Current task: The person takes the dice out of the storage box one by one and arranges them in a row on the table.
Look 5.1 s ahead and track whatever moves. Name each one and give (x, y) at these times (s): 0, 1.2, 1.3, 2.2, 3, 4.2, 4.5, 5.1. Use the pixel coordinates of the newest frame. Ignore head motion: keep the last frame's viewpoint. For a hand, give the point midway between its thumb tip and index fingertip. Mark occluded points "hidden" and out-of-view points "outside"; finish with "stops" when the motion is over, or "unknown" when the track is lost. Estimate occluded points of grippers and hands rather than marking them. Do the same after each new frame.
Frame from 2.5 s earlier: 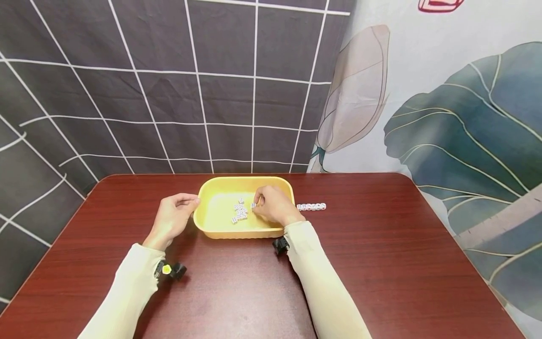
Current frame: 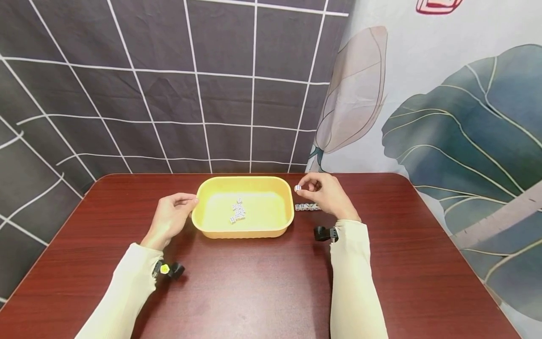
small white die: (297, 188) (322, 195) (324, 196) (328, 206) (326, 206) hidden hidden hidden
right hand: (301, 191) (327, 198) (329, 199) (333, 208) (331, 207) (308, 190) (298, 189) (278, 192)

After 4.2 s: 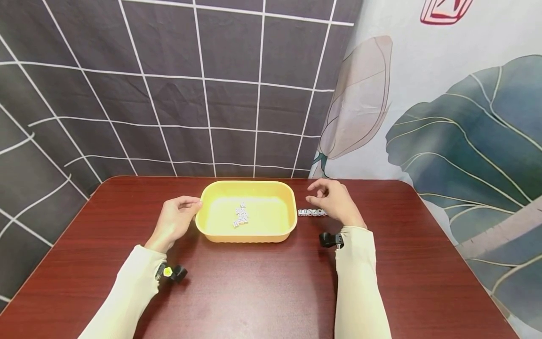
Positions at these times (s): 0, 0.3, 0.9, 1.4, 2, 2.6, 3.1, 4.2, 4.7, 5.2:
right hand: (312, 195) (302, 193) (282, 196) (268, 204) (255, 217) (250, 221) (248, 221) (253, 220) stops

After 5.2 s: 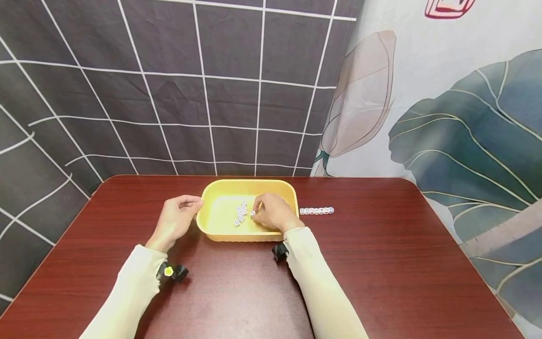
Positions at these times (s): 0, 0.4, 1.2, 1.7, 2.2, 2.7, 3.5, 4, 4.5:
small white die: (253, 214) (256, 213) (260, 217) (258, 212) (262, 204) (270, 199) (290, 195) (303, 193) (314, 194)
right hand: (256, 218) (260, 216) (266, 220) (263, 216) (267, 209) (275, 204) (296, 199) (310, 198) (322, 198)

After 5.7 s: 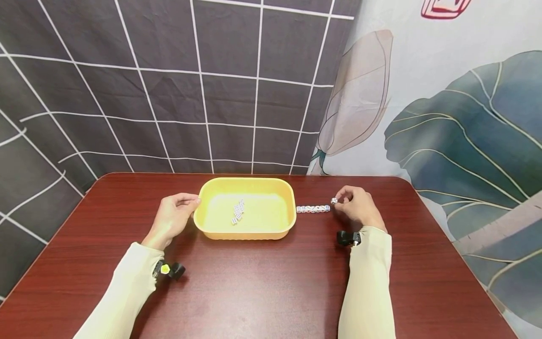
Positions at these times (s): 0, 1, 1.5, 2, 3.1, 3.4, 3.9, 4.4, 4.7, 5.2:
right hand: (341, 203) (339, 209) (338, 208) (335, 198) (298, 191) (288, 192) (273, 193) (260, 200) (255, 205) (250, 210)

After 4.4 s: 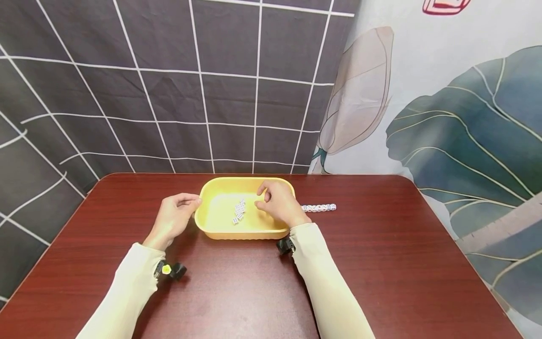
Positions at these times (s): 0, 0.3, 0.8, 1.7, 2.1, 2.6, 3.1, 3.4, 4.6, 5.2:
small white die: (243, 211) (243, 211) (243, 211) (249, 209) (251, 210) (253, 208) (254, 205) (257, 203) (270, 193) (282, 189)
right hand: (261, 200) (256, 205) (251, 210) (255, 211) (255, 212) (257, 212) (258, 210) (261, 208) (275, 198) (288, 193)

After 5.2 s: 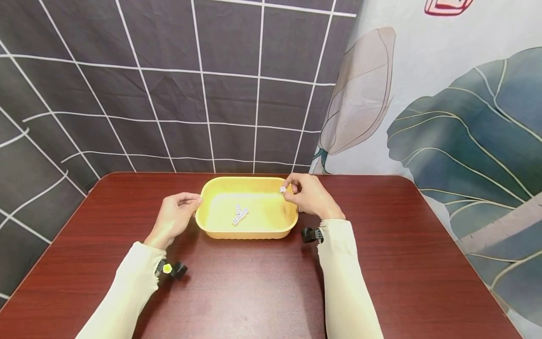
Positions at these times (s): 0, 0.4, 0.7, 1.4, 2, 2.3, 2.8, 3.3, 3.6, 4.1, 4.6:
small white die: (283, 189) (291, 188) (297, 186) (308, 186) (317, 188) (324, 188) (332, 192) (338, 196) (341, 200) (340, 206) (338, 206)
right hand: (289, 193) (296, 191) (302, 190) (314, 190) (324, 190) (329, 191) (338, 194) (344, 200) (346, 203) (345, 208) (344, 209)

